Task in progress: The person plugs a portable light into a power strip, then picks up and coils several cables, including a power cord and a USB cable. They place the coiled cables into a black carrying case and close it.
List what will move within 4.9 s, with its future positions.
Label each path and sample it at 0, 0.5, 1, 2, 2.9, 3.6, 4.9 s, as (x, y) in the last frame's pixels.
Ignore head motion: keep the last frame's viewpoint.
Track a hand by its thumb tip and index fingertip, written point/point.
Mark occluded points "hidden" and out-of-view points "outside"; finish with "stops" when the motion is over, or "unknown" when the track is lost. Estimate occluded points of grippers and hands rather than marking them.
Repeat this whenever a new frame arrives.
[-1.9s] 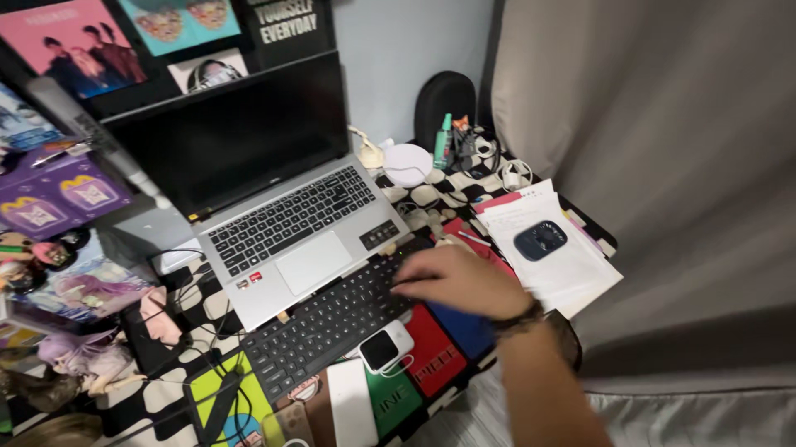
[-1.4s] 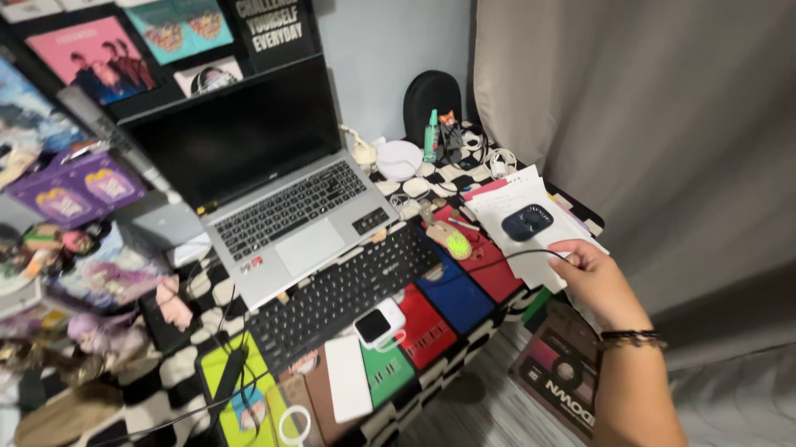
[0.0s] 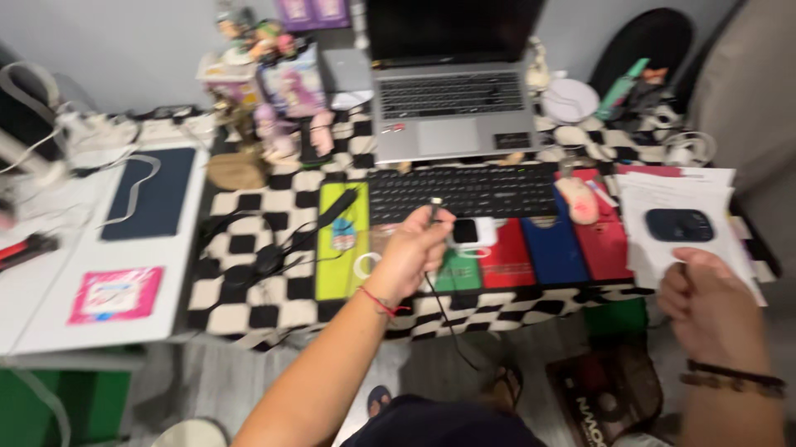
black USB cable: (454, 338) (673, 331) (635, 334) (661, 357) (542, 330) (408, 339) outside
dark blue portable fan: (679, 225) (679, 225) (686, 248) (686, 273) (680, 258) stops
left hand: (445, 225)/(447, 223) (586, 259)/(602, 274) (599, 279)/(580, 270) (618, 305)/(601, 304) (545, 246)/(533, 271) (289, 346)/(298, 341) outside
right hand: (694, 256)/(679, 259) (701, 284)/(690, 282) (674, 266)/(703, 264) (697, 279)/(716, 278) (620, 302)/(618, 302) (427, 268)/(417, 263) outside

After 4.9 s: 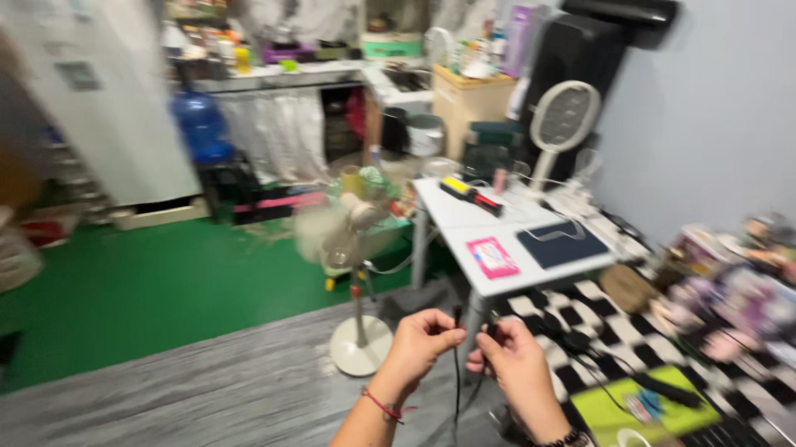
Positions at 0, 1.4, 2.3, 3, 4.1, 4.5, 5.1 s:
black USB cable: (458, 404) (500, 289) (774, 279) (642, 429) outside stops
left hand: (462, 333)/(458, 330) (501, 240)/(504, 250) (549, 294)/(541, 293) (593, 322)/(595, 317) (715, 389)/(709, 388) (795, 395)/(792, 406) outside
right hand: (483, 338)/(486, 334) (511, 239)/(500, 242) outside (725, 429)/(719, 430) (771, 412)/(776, 421) outside outside

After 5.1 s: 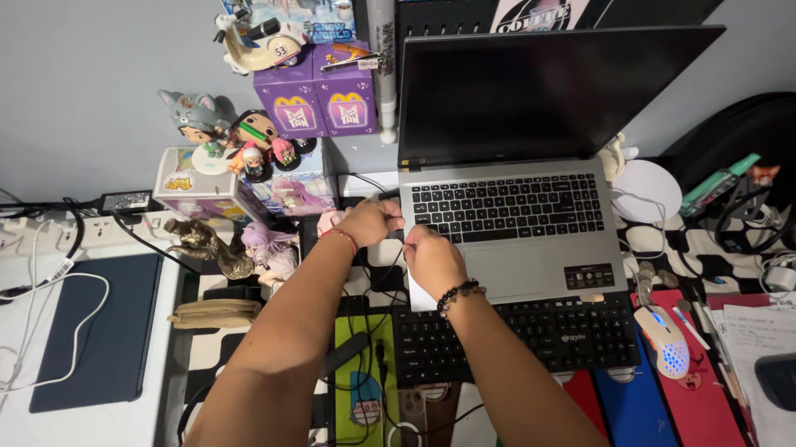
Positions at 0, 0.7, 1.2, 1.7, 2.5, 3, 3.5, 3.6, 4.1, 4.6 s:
left hand: (401, 223)/(399, 219) (361, 214)/(362, 214) (307, 293)/(301, 289) (305, 338)/(307, 331) (340, 326)/(351, 316) (328, 411)/(354, 414) outside outside (349, 328)/(355, 322) (332, 313)/(327, 308)
right hand: (407, 245)/(413, 243) (410, 245)/(415, 246) (444, 295)/(444, 292) (438, 353)/(464, 307) (426, 359)/(450, 317) (464, 349)/(467, 319) (452, 330)/(469, 308) (437, 333)/(452, 309) (378, 355)/(373, 349) (436, 356)/(432, 346)

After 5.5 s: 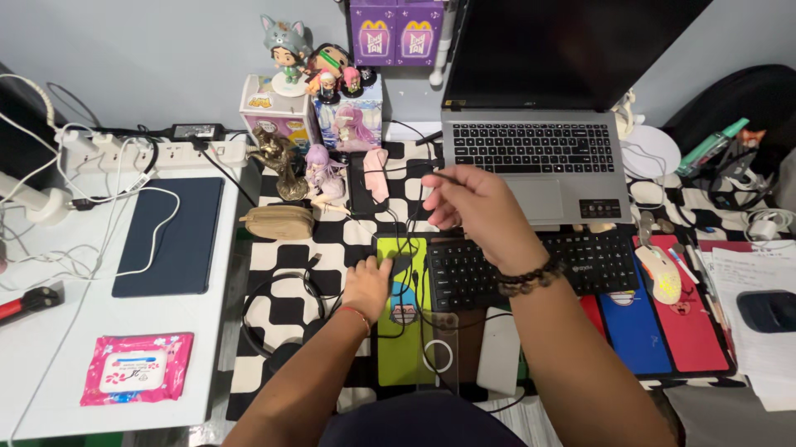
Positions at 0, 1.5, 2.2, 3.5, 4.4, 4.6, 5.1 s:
black oval carrying case: (734, 106) (734, 106) (734, 106) outside outside outside outside
left hand: (377, 283)/(383, 264) (285, 229)/(300, 242) (353, 256)/(338, 246) (651, 152)/(654, 146) (643, 146)/(642, 140) (622, 143)/(620, 134) (650, 176)/(624, 199)
right hand: (443, 183)/(427, 184) (367, 297)/(364, 296) (422, 261)/(433, 237) outside outside outside outside

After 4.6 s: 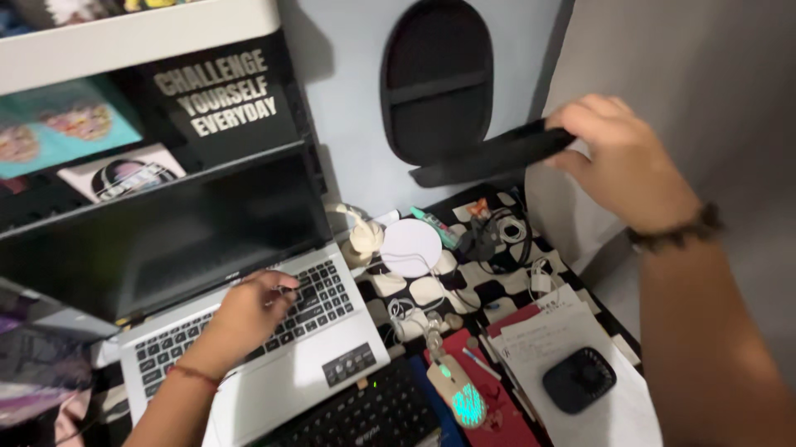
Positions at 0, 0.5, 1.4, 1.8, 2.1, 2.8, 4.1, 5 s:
black oval carrying case: (448, 124) outside outside outside outside outside hidden hidden
left hand: (291, 297)/(293, 283) (255, 377)/(307, 360) outside outside outside outside outside unknown
right hand: (549, 160)/(553, 130) outside outside outside outside outside outside outside

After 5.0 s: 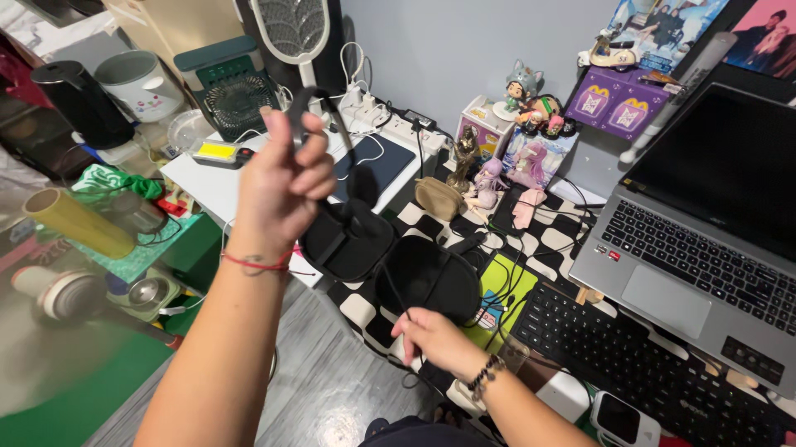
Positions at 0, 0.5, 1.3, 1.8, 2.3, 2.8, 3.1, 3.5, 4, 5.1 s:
black wired headset: (333, 174) (423, 241) (349, 183) (308, 149) (441, 254) (390, 245) (365, 221) (392, 227) (424, 251) (451, 279)
left hand: (274, 116)/(311, 128) (392, 181)/(416, 191) (351, 163)/(352, 143) (342, 144)/(343, 127) (461, 238)/(464, 221) (376, 188)/(383, 198) (371, 183)/(379, 186) (388, 199)/(394, 181) (433, 231)/(447, 214) (438, 235)/(457, 247)
right hand: (400, 319)/(393, 331) (392, 248)/(381, 265) (465, 251)/(480, 251) (473, 260)/(458, 270) (469, 240)/(463, 260) (550, 254)/(546, 273) (541, 286)/(546, 308) (575, 295)/(570, 307) (552, 251)/(546, 249) (479, 211)/(468, 215)

